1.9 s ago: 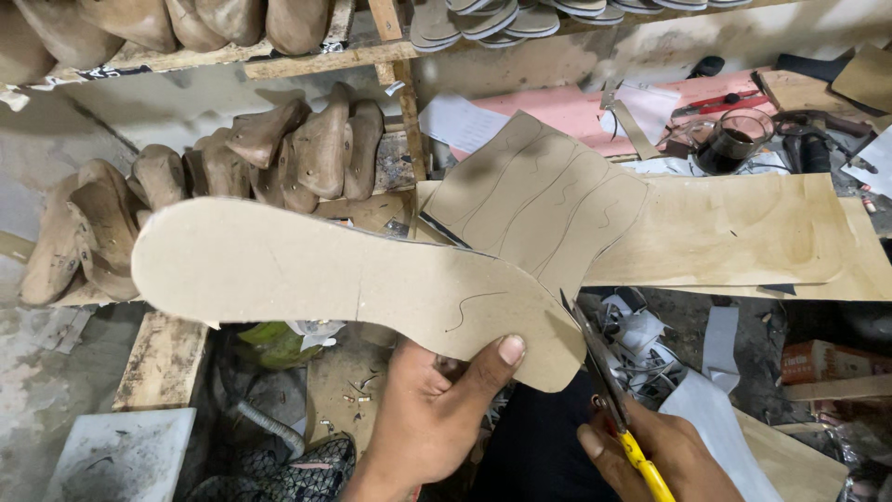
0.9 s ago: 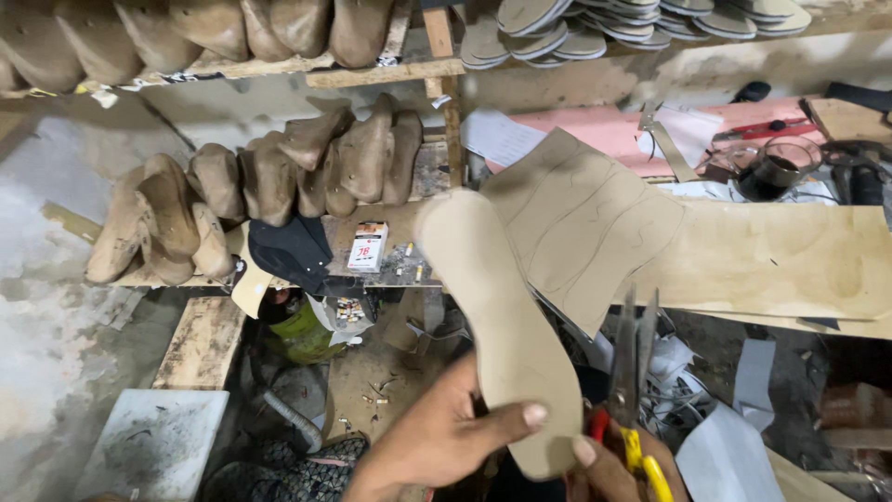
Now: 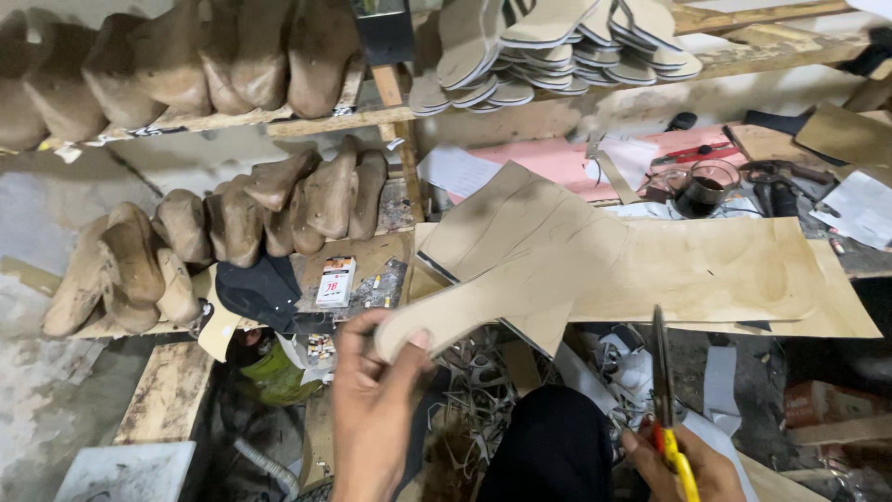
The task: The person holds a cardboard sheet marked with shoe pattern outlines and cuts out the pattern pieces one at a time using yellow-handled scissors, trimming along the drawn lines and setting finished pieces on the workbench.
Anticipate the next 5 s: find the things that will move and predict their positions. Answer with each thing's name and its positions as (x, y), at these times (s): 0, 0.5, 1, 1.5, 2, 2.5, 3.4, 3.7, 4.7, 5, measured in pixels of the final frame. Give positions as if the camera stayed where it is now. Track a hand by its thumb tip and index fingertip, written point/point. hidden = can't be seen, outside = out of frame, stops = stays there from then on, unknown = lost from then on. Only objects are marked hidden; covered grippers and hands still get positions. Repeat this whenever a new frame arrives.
yellow-handled scissors: (666, 418) (727, 469) (695, 470) (744, 395) (848, 405) (721, 411) outside outside outside outside
cardboard insole cutout: (502, 290) (637, 9) outside outside outside hidden hidden hidden hidden hidden
cardboard sheet with insole outlines: (519, 240) (519, 240) (529, 244) (622, 265) (628, 353) (499, 318) (458, 295) (510, 288) (549, 323) (544, 317)
left hand: (428, 334)/(407, 308) (639, 36)/outside (534, 378)/(566, 296) (606, 405)/(636, 388) (498, 387)/(509, 354) (599, 441)/(570, 392) (422, 386)/(394, 338) (451, 396)/(420, 343) (457, 444)/(435, 377) (455, 450)/(425, 373)
right hand: (628, 440)/(636, 439) (683, 482)/(696, 486) (661, 487)/(673, 484) (763, 439)/(676, 396) (775, 465)/(750, 412) (662, 426)/(653, 428) (676, 446)/(671, 439) outside outside outside

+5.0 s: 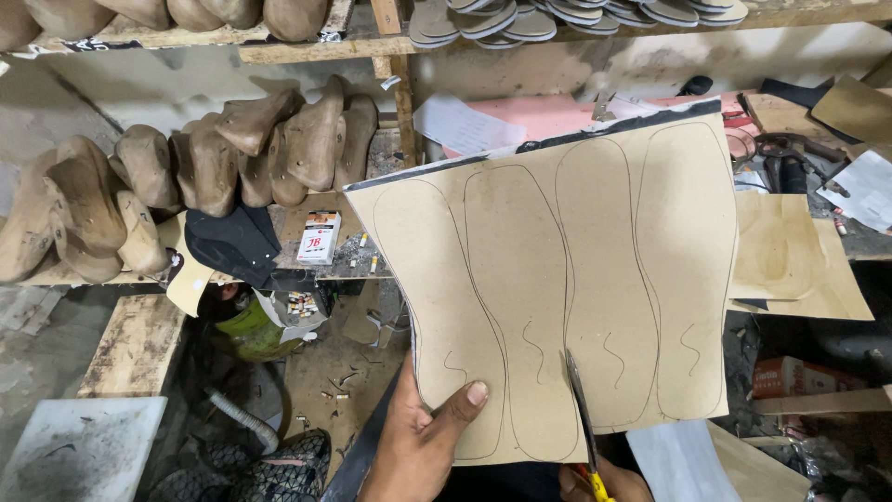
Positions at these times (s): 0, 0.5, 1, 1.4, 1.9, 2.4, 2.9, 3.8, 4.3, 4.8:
yellow-handled scissors: (585, 439) (585, 417) (586, 418) (587, 399) (582, 403) (583, 327) (571, 218) (613, 203) (629, 330) (590, 430)
cardboard sheet with insole outlines: (555, 286) (558, 299) (540, 305) (558, 311) (555, 328) (525, 306) (508, 257) (492, 277) (457, 249) (482, 151)
left hand: (479, 385)/(450, 327) (490, 398)/(455, 341) (472, 378)/(442, 324) (492, 395)/(462, 340) (482, 353)/(442, 295) (493, 299)/(465, 250) (500, 221)/(487, 187) (482, 317)/(461, 274) (490, 348)/(457, 293) (537, 338)/(510, 284)
right hand: (579, 461)/(565, 445) (564, 467)/(556, 444) (590, 456)/(602, 431) (577, 437)/(561, 425) (577, 434)/(579, 410) (573, 356)/(575, 363) (566, 241)/(571, 252) (572, 222)/(569, 248) (586, 352)/(576, 364) (572, 469)/(554, 425)

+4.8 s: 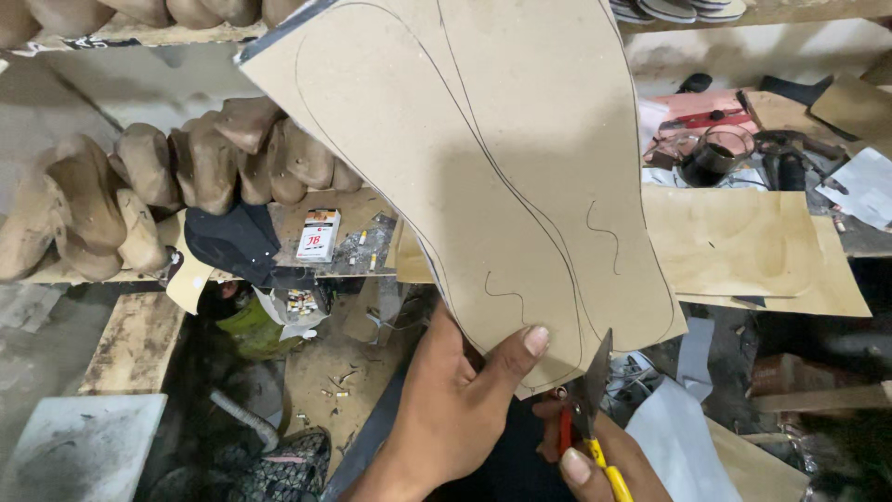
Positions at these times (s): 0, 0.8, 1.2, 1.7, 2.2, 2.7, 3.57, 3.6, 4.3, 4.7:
yellow-handled scissors: (585, 418) (588, 424) (578, 433) (584, 430) (571, 434) (564, 440) (565, 446) (564, 444) (564, 447) (552, 454)
cardboard sheet with insole outlines: (488, 167) (471, 178) (466, 198) (483, 222) (487, 244) (485, 272) (509, 311) (516, 320) (514, 327) (499, 328)
left hand: (537, 332)/(513, 285) (524, 349)/(492, 292) (511, 340)/(491, 288) (520, 366)/(487, 300) (508, 364)/(474, 301) (495, 352)/(463, 286) (487, 351)/(486, 314) (493, 356)/(492, 319) (497, 373)/(499, 336) (473, 346)/(481, 321)
right hand: (569, 453)/(552, 415) (562, 459)/(559, 441) (550, 460)/(556, 456) (548, 465)/(537, 424) (548, 469)/(538, 422) (555, 480)/(539, 437) (551, 492)/(552, 466) (550, 491)/(556, 468) (555, 483)/(533, 438) (548, 489)/(531, 446)

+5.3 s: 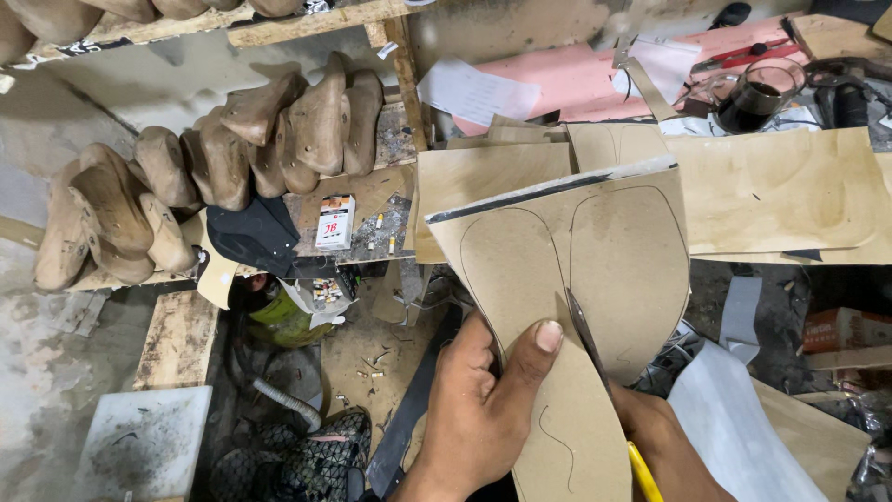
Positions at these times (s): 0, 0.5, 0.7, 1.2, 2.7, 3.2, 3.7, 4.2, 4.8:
yellow-handled scissors: (602, 376) (591, 385) (615, 372) (618, 376) (655, 421) (671, 428) (700, 433) (613, 365) (614, 369)
cardboard sheet with insole outlines: (564, 314) (556, 331) (590, 355) (591, 361) (568, 448) (530, 461) (499, 478) (366, 340) (348, 346)
left hand: (546, 335)/(549, 313) (532, 316)/(536, 297) (564, 335)/(556, 313) (572, 341)/(566, 311) (596, 379)/(598, 352) (590, 405)/(581, 382) (574, 426)/(562, 393) (544, 313)/(521, 269) (525, 314)/(518, 285)
right hand: (591, 425)/(567, 377) (586, 443)/(565, 392) (581, 407)/(560, 352) (594, 449)/(580, 393) (617, 455)/(616, 419) (656, 480)/(665, 465) (695, 480)/(700, 459) (571, 397)/(576, 380) (560, 382)/(552, 353)

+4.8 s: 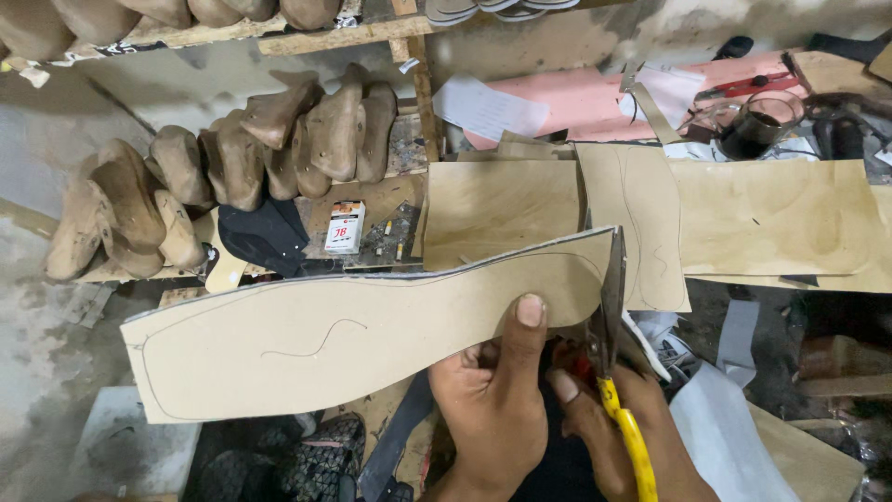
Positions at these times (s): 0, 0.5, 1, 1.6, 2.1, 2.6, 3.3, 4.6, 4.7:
yellow-handled scissors: (605, 370) (616, 383) (607, 378) (601, 398) (595, 401) (608, 410) (601, 406) (606, 366) (601, 362)
cardboard sheet with insole outlines: (376, 332) (338, 259) (329, 232) (369, 184) (414, 201) (457, 219) (492, 271) (549, 368) (547, 367)
left hand: (530, 311)/(524, 287) (520, 304)/(524, 283) (513, 317)/(512, 281) (496, 318)/(487, 296) (509, 345)/(513, 324) (529, 357)/(531, 324) (532, 336)/(517, 291) (562, 369)/(517, 303) (560, 371)/(518, 306)
right hand: (556, 379)/(549, 354) (576, 405)/(577, 386) (560, 394)/(564, 378) (580, 431)/(577, 416) (579, 430)/(579, 420) (602, 435)/(584, 388) (591, 463)/(586, 434) (592, 442)/(570, 394) (593, 441)/(570, 391)

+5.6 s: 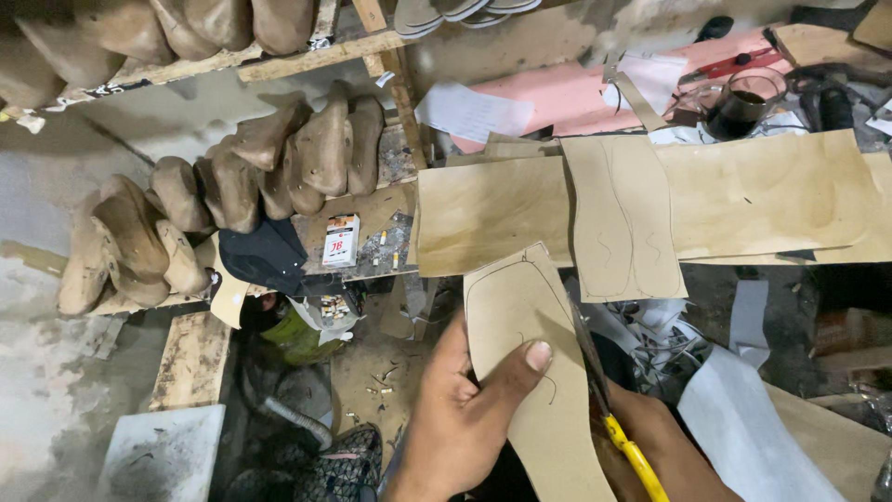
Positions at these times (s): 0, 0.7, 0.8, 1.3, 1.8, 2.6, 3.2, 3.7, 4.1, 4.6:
yellow-handled scissors: (602, 402) (601, 393) (600, 395) (606, 395) (631, 412) (653, 430) (623, 424) (637, 427) (648, 435) (663, 460)
cardboard sheet with insole outlines: (541, 390) (547, 412) (545, 411) (545, 430) (527, 441) (463, 416) (407, 392) (387, 379) (389, 342) (430, 298)
left hand: (540, 350)/(525, 297) (545, 338)/(549, 308) (548, 341)/(553, 309) (562, 358)/(567, 329) (574, 395)/(590, 360) (547, 388)/(537, 299) (560, 366)/(538, 330) (562, 375)/(553, 348) (567, 385)/(559, 357) (593, 400)/(587, 370)
right hand: (594, 423)/(585, 396) (581, 430)/(564, 365) (574, 426)/(553, 354) (585, 433)/(566, 370) (594, 450)/(591, 422) (627, 463)/(631, 442) (582, 439)/(577, 397) (592, 440)/(594, 419) (613, 465)/(612, 432) (644, 496)/(661, 488)

